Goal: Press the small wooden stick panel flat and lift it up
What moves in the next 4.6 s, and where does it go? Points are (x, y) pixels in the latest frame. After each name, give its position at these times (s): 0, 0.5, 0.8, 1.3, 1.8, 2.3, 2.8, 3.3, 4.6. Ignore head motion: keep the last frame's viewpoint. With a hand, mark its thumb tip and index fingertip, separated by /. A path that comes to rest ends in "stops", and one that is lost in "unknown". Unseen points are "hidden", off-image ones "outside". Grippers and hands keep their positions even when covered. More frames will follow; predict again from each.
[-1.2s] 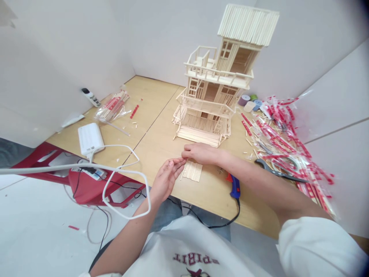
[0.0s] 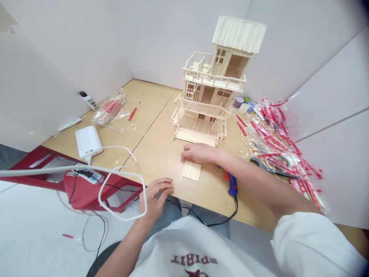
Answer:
left hand: (173, 189)/(172, 188) (172, 186)/(171, 184) (182, 198)/(177, 193) (199, 208)/(198, 200) (202, 213)/(205, 201) (208, 219)/(207, 202) (195, 215)/(200, 196) (199, 212)/(202, 211) (173, 171)/(172, 159)
right hand: (188, 158)/(186, 161) (190, 154)/(185, 154) (189, 194)/(182, 187) (200, 211)/(194, 206) (205, 211)/(199, 210) (208, 209)/(207, 215) (203, 217)/(199, 216) (220, 196)/(218, 206) (212, 172)/(225, 154)

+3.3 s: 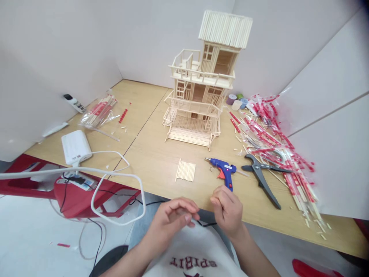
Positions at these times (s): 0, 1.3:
left hand: (192, 215)/(195, 213) (166, 173)/(165, 160)
right hand: (213, 196)/(212, 207) (205, 172)/(217, 153)

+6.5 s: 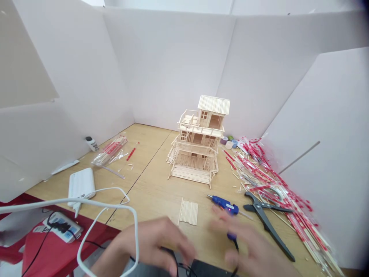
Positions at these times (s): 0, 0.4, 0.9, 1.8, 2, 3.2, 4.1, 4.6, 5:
left hand: (182, 242)/(194, 223) (178, 268)/(192, 252) (173, 206)/(175, 191) (187, 267)/(195, 255) (191, 254)/(194, 252) (184, 229)/(185, 191) (184, 228)/(185, 190) (184, 230)/(185, 190) (185, 231)/(185, 191)
right hand: (227, 245)/(221, 213) outside/(203, 252) (226, 236)/(221, 203) (230, 226)/(226, 204) (207, 236)/(204, 208) (208, 214)/(210, 204) (206, 212)/(206, 203) stops

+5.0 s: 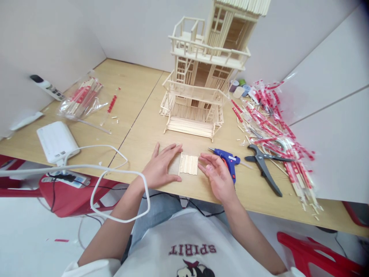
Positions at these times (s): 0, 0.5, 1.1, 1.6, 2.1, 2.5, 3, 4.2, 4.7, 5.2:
left hand: (183, 181)/(183, 146) (184, 181)/(183, 146) (183, 178)/(183, 146) (183, 177)/(183, 145) (183, 178)/(183, 146) (182, 173)/(177, 141) (174, 160)/(172, 139) (176, 166)/(173, 142) (174, 171)/(174, 145) (170, 165)/(166, 142)
right hand: (207, 166)/(206, 158) (209, 167)/(208, 159) (209, 167)/(208, 159) (207, 167)/(206, 159) (206, 169)/(205, 160) (207, 171)/(206, 163) (209, 172)/(208, 166) (207, 172)/(207, 168) (209, 170)/(209, 166) (211, 168)/(209, 166)

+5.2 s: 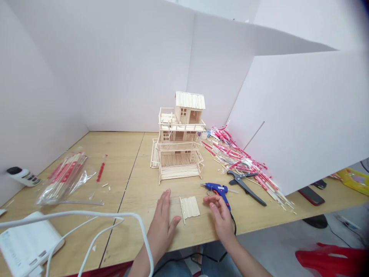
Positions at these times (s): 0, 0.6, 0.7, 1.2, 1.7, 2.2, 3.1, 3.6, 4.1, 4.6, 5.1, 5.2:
left hand: (176, 214)/(169, 192) (168, 216)/(163, 201) (168, 216)/(163, 202) (169, 216)/(162, 202) (168, 216)/(161, 202) (168, 216)/(160, 202) (167, 213)/(161, 202) (162, 215)/(155, 208) (167, 220)/(162, 212) (169, 222)/(168, 219) (177, 220)/(174, 216) (180, 219)/(176, 214)

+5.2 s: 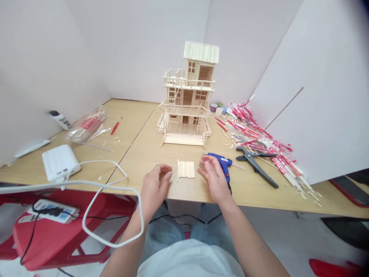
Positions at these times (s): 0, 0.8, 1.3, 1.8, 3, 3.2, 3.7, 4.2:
left hand: (170, 173)/(169, 170) (171, 175)/(171, 171) (171, 175)/(170, 171) (171, 175)/(172, 178) (174, 173)/(174, 170) (175, 172)/(175, 169) stops
right hand: (206, 162)/(203, 160) (214, 165)/(209, 161) (214, 179)/(211, 171) (196, 199)/(192, 200) (202, 167)/(201, 163) stops

